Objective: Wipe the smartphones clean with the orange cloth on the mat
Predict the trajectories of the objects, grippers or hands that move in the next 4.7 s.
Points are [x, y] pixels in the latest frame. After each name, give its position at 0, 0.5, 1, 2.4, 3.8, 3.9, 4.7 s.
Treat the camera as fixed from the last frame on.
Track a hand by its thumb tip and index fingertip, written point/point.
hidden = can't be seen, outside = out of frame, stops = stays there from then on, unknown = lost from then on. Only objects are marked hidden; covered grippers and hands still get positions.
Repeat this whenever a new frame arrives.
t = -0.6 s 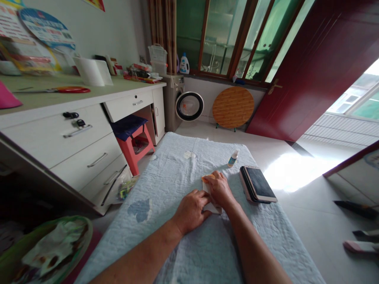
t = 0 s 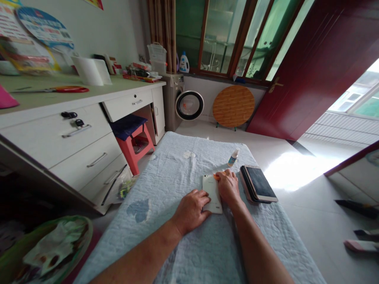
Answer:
orange cloth: [217, 177] [213, 175] [206, 173] [216, 181] [217, 181] [218, 185] [215, 201]
right hand: [220, 178]/[215, 176] [215, 177]/[209, 176] [207, 176]/[200, 175] [218, 183]/[212, 181] [220, 182]/[215, 182] [219, 186]/[216, 186] [218, 204]/[215, 205]

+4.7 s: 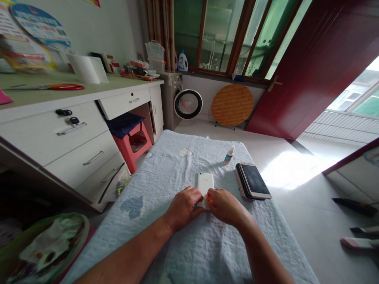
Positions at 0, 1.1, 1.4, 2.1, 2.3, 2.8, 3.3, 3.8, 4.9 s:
orange cloth: [209, 198] [213, 178] [213, 186] [217, 207] [211, 199] [206, 183] [210, 175] [211, 192] [210, 171]
right hand: [212, 201]/[210, 202] [216, 180]/[213, 180] [215, 187]/[213, 190] [221, 209]/[221, 216] [216, 200]/[213, 204] [209, 183]/[203, 183] [213, 177]/[209, 175] [211, 191]/[211, 194] [213, 172]/[209, 172]

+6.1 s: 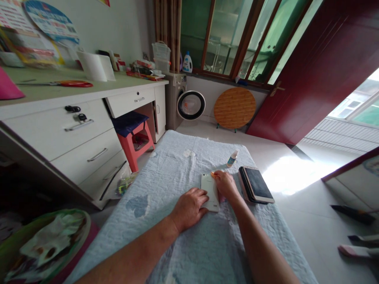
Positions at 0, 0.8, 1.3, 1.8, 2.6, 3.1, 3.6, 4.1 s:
orange cloth: [213, 175] [211, 184] [206, 174] [205, 179] [206, 197] [214, 185] [205, 198] [213, 208]
left hand: [208, 210]/[210, 203] [208, 210]/[208, 206] [208, 210]/[207, 206] [208, 209]/[204, 197] [208, 212]/[208, 192] [206, 211]/[208, 186] [206, 213]/[208, 189] [204, 213]/[207, 192]
right hand: [217, 176]/[213, 176] [215, 184]/[210, 186] [208, 174]/[205, 177] [203, 185]/[199, 188] [210, 200]/[201, 201] [216, 186]/[210, 184] [208, 202]/[202, 205] [220, 208]/[211, 211]

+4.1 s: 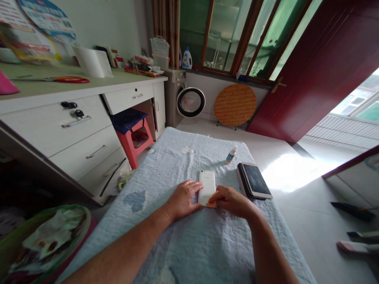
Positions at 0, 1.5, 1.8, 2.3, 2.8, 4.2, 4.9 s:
orange cloth: [211, 204] [212, 202] [206, 200] [205, 197] [203, 198] [203, 197] [209, 209]
left hand: [201, 209]/[205, 188] [201, 207]/[205, 190] [203, 208]/[205, 190] [203, 208]/[205, 190] [203, 208]/[205, 190] [203, 208]/[205, 186] [197, 200]/[205, 191]
right hand: [218, 204]/[208, 206] [220, 201]/[210, 204] [211, 200]/[203, 203] [210, 196]/[204, 200] [207, 197]/[203, 200] [204, 192]/[202, 196] [211, 207]/[208, 206]

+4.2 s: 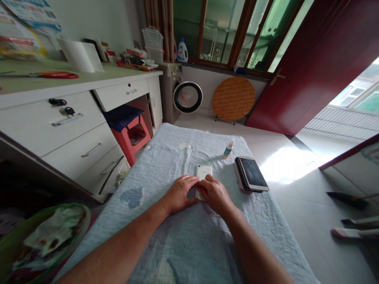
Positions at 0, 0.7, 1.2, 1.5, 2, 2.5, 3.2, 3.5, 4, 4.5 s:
orange cloth: [201, 192] [206, 202] hidden hidden hidden [216, 199] [215, 178] [217, 183] [222, 201] [207, 196]
left hand: [201, 202]/[203, 181] [195, 194]/[202, 185] [198, 193]/[203, 186] [198, 200]/[204, 186] [197, 200]/[203, 188] [198, 200]/[203, 187] [197, 200]/[203, 188] [198, 200]/[203, 188] stops
right hand: [201, 187]/[199, 191] [208, 200]/[206, 200] [199, 199]/[197, 198] [202, 200]/[199, 198] [214, 199]/[213, 201] [213, 193]/[213, 196] [215, 171]/[213, 169] [214, 176]/[213, 175] [215, 195]/[214, 195] [212, 196]/[205, 198]

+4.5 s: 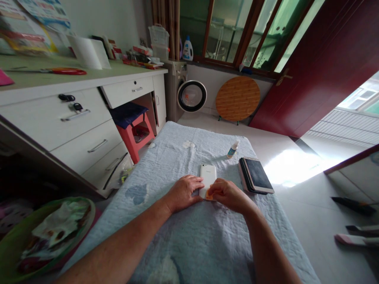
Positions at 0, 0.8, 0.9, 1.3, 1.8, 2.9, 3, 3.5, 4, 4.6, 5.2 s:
orange cloth: [210, 196] [205, 167] [203, 165] [196, 174] [201, 175] [218, 165] [219, 169] [229, 178] [242, 180] stops
white smartphone: [208, 181] [208, 181] [208, 181] [208, 181] [208, 181] [208, 181] [208, 181] [208, 181] [208, 181] [209, 180] [202, 172]
left hand: [204, 200]/[206, 188] [204, 200]/[201, 167] [204, 200]/[199, 165] [203, 198]/[198, 164] [203, 200]/[200, 168] [206, 200]/[208, 183] [206, 200]/[208, 183] [204, 194]/[204, 179] [199, 187]/[204, 183] [207, 197]/[206, 186] [200, 191]/[204, 184]
right hand: [216, 195]/[209, 197] [205, 174]/[200, 172] [203, 172]/[198, 172] [198, 181]/[195, 182] [200, 185]/[196, 185] [220, 171]/[216, 173] [221, 176]/[217, 174] [230, 186]/[225, 184] [219, 190]/[215, 187] [214, 193]/[213, 182] [198, 178]/[202, 174]

